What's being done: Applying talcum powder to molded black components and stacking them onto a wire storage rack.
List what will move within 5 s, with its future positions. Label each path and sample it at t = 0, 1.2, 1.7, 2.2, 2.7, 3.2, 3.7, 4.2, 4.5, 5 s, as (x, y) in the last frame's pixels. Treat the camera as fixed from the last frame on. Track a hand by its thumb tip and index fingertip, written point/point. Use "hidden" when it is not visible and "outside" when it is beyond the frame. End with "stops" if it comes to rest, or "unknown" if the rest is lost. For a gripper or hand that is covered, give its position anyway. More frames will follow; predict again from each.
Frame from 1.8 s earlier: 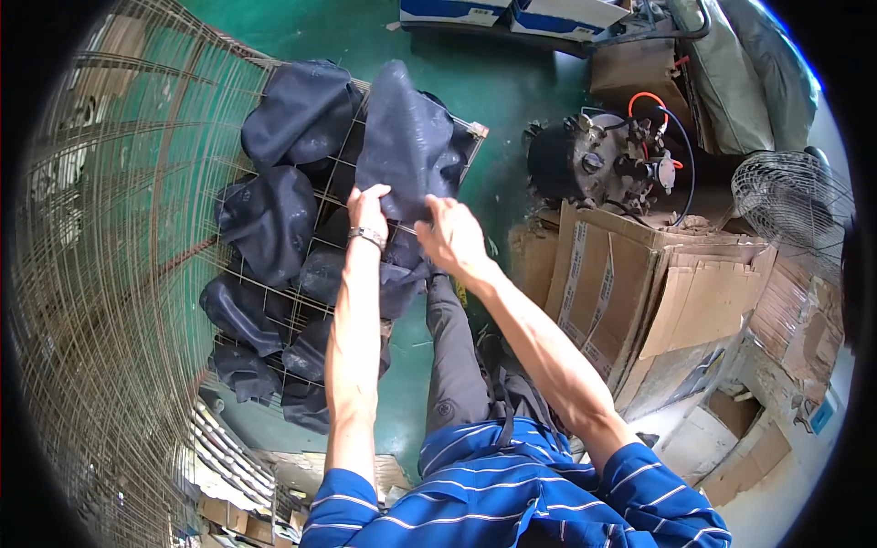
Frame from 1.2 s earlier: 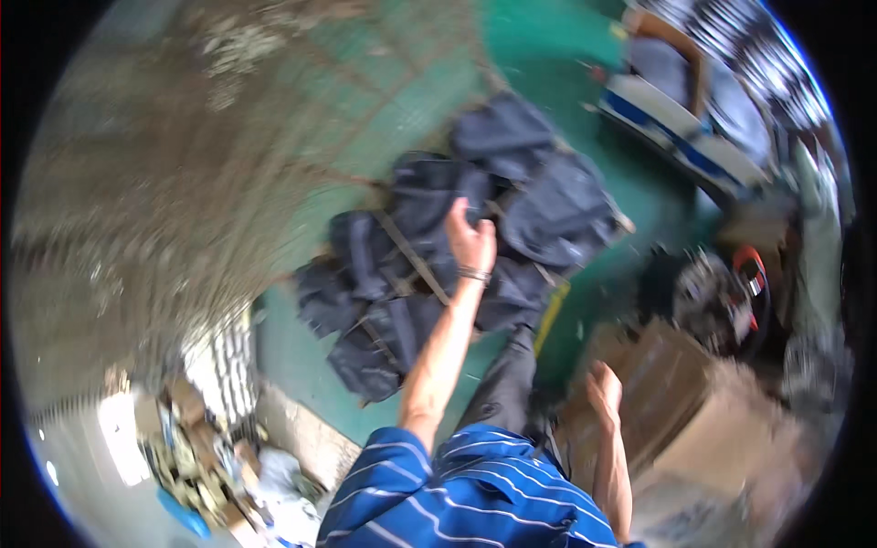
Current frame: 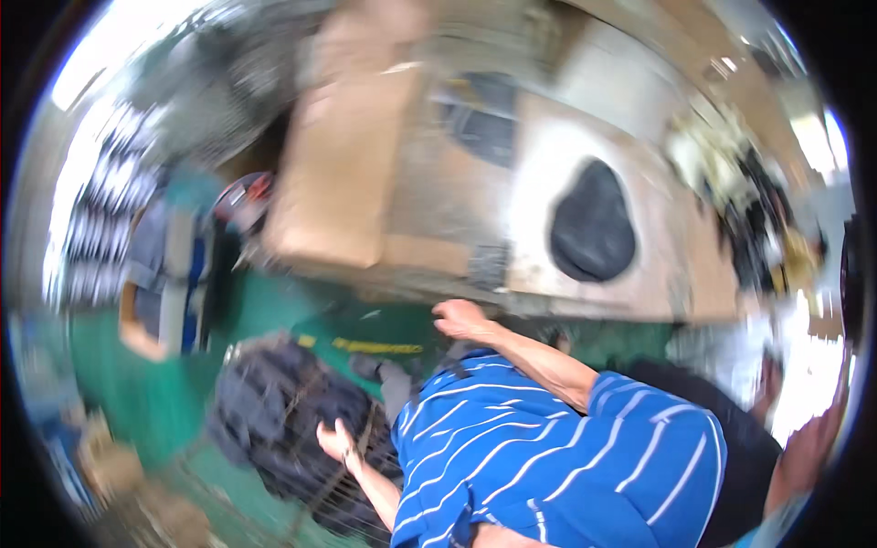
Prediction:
black saddle-shaped cover: (592, 223) (619, 167) (369, 236) (248, 399) (202, 403) (218, 428) stops
black saddle-shaped cover: hidden (593, 237) (593, 237) (593, 237) (593, 237) (593, 237) (593, 237) (593, 237) (593, 237) (621, 200)
left hand: (340, 420)/(321, 422) (391, 324)/(382, 313) (352, 290)/(379, 264) (245, 411)/(240, 408) (190, 445)/(183, 438) (258, 445)/(258, 451) (325, 402)/(319, 398) (344, 365)/(336, 358) (373, 374)/(363, 367) (383, 354)/(375, 345)
right hand: (442, 324)/(438, 313) (578, 135)/(579, 135) (336, 205)/(347, 195) (254, 408)/(243, 394) (273, 386)/(260, 376) (316, 396)/(310, 383) (403, 346)/(404, 331) (536, 295)/(537, 296) (583, 269)/(589, 269) (599, 174)/(599, 173)

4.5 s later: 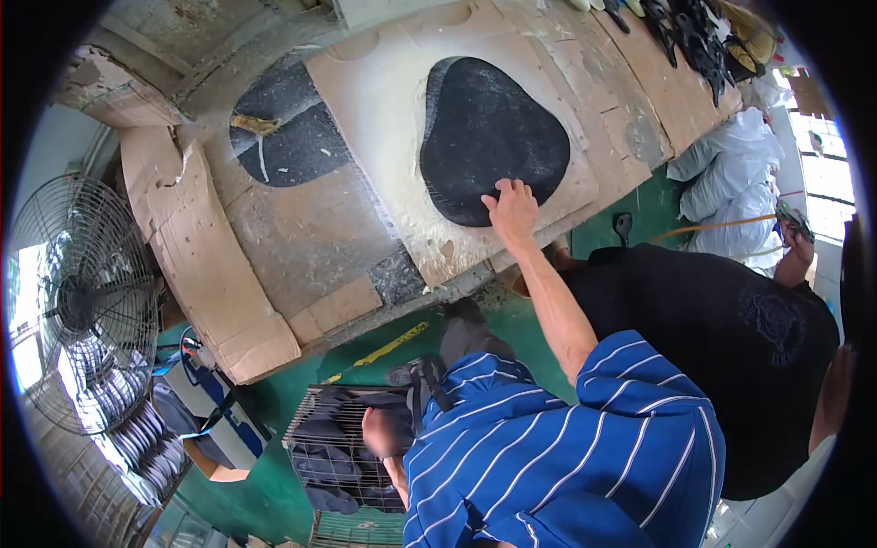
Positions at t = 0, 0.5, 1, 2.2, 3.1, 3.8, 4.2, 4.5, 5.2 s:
black saddle-shaped cover: (491, 142) (475, 91) (246, 400) (385, 523) hidden hidden hidden hidden (388, 506)
black saddle-shaped cover: hidden (489, 154) (489, 154) (489, 154) (489, 154) (489, 154) (489, 139) (470, 81) (335, 482)
left hand: (376, 411)/(368, 406) (363, 404)/(355, 397) (336, 447)/(332, 416) (405, 528)/(400, 527) (416, 442)/(424, 435) (374, 413)/(370, 407) (396, 409)/(393, 406) (384, 407)/(380, 402) (370, 486)/(360, 469)
right hand: (493, 194)/(501, 188) (428, 78)/(429, 76) (210, 381)/(208, 369) (374, 474)/(362, 469) (392, 392)/(387, 380) (490, 210)/(498, 204) (510, 166)/(515, 162) (424, 89)/(426, 88) (308, 488)/(305, 481)

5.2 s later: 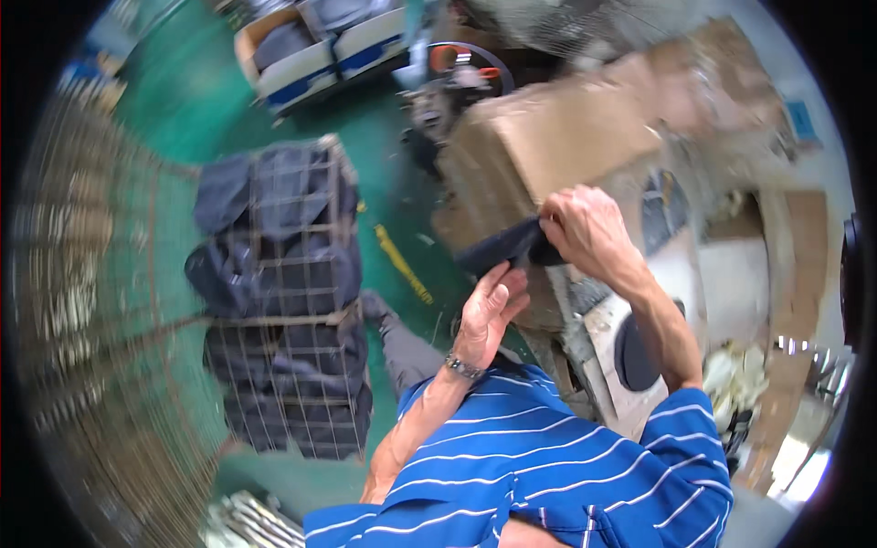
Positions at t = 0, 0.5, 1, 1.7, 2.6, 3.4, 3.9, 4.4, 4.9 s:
black saddle-shaped cover: (510, 247) (265, 318) (207, 345) (234, 351) stops
black saddle-shaped cover: (639, 351) (639, 351) (639, 351) (639, 351) (639, 351) (691, 322) (597, 233) (284, 407) (234, 463)
left hand: (504, 293)/(516, 279) (270, 334)/(258, 325) (213, 376)/(204, 374) (338, 320)/(332, 319) (441, 275)/(437, 269) (484, 295)/(478, 285) (541, 311)/(551, 299) (309, 413)/(293, 398) (242, 475)/(237, 476)
right hand: (550, 222)/(555, 220) (295, 318)/(295, 302) (305, 316)/(299, 300) (414, 308)/(414, 292) (614, 345)/(614, 349) (679, 298)/(679, 297) (617, 211)/(620, 209) (321, 388)/(311, 375) (288, 405)/(275, 395)

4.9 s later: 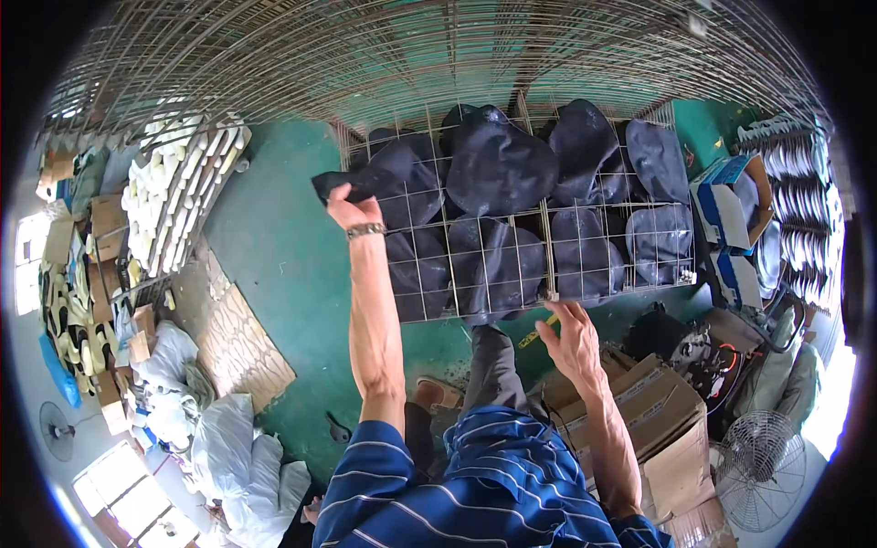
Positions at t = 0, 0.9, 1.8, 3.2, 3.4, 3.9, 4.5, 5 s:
black saddle-shaped cover: (367, 175) (390, 174) stops
black saddle-shaped cover: (523, 546) (523, 546) (523, 546) outside (654, 533) (541, 373) (363, 264) (396, 267)
left hand: (347, 186)/(340, 175) (457, 260)/(453, 257) (556, 348)/(552, 335) (592, 493)/(591, 486) (614, 504)/(610, 501) (503, 342)/(504, 313) (390, 314)/(381, 306) (398, 320)/(390, 310)
right hand: (545, 325)/(552, 304) (556, 382)/(564, 372) (552, 490)/(549, 486) outside (654, 526)/(653, 528) (561, 377)/(566, 367) (418, 306)/(416, 293) (538, 350)/(543, 336)

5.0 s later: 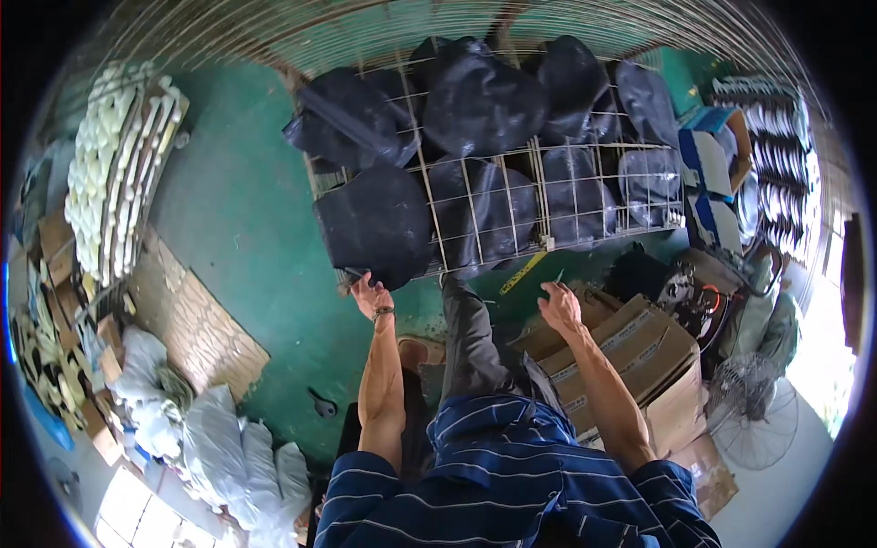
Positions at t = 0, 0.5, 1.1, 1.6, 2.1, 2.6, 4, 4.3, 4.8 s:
black saddle-shaped cover: (375, 226) (413, 227) stops
black saddle-shaped cover: (538, 494) (538, 494) (538, 494) (538, 494) (547, 513) (659, 489) (478, 213) (472, 215) (470, 217)
left hand: (373, 284)/(362, 275) (379, 274)/(372, 276) (549, 271)/(545, 248) (581, 337)/(584, 318) (589, 338)/(588, 321) (630, 448)/(624, 444) (443, 261)/(436, 257) (424, 258)/(433, 254) (464, 258)/(444, 259)
right hand: (539, 300)/(542, 284) (550, 358)/(552, 349) (576, 433)/(575, 429) (546, 484)/(541, 487) (556, 510)/(553, 509) (664, 495)/(662, 496) (549, 296)/(552, 278) (577, 344)/(582, 331) (582, 398)/(584, 390)

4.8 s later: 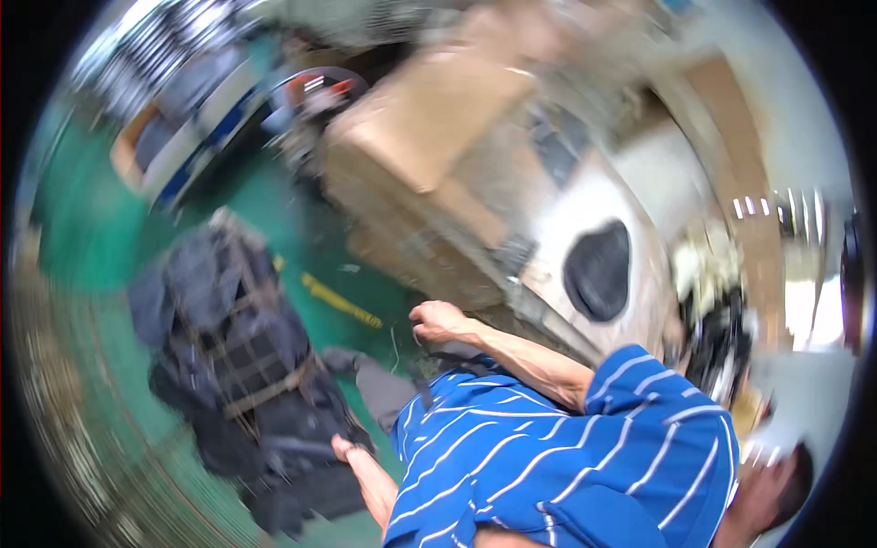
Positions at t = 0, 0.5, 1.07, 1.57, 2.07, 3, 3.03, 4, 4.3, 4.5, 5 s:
black saddle-shaped cover: (598, 271) (598, 271) (606, 267) (634, 186) (393, 190) (220, 376) (227, 370) (244, 359) hidden hidden hidden
left hand: (332, 431)/(342, 437) (321, 357)/(316, 354) (351, 352)/(341, 348) (359, 331)/(350, 325) (424, 253)/(435, 242) (255, 374)/(257, 376) (263, 367)/(265, 371) (313, 381)/(312, 380) (310, 366)/(311, 368) (313, 343)/(312, 345) (348, 301)/(342, 291)
right hand: (419, 329)/(414, 316) (532, 291)/(532, 291) (581, 283)/(584, 286) (623, 168)/(625, 170) (440, 157)/(444, 154) (239, 359)/(232, 354) (247, 356)/(240, 350) (387, 295)/(383, 284) (446, 282)/(445, 273) (494, 281)/(494, 281) (576, 281)/(580, 286)

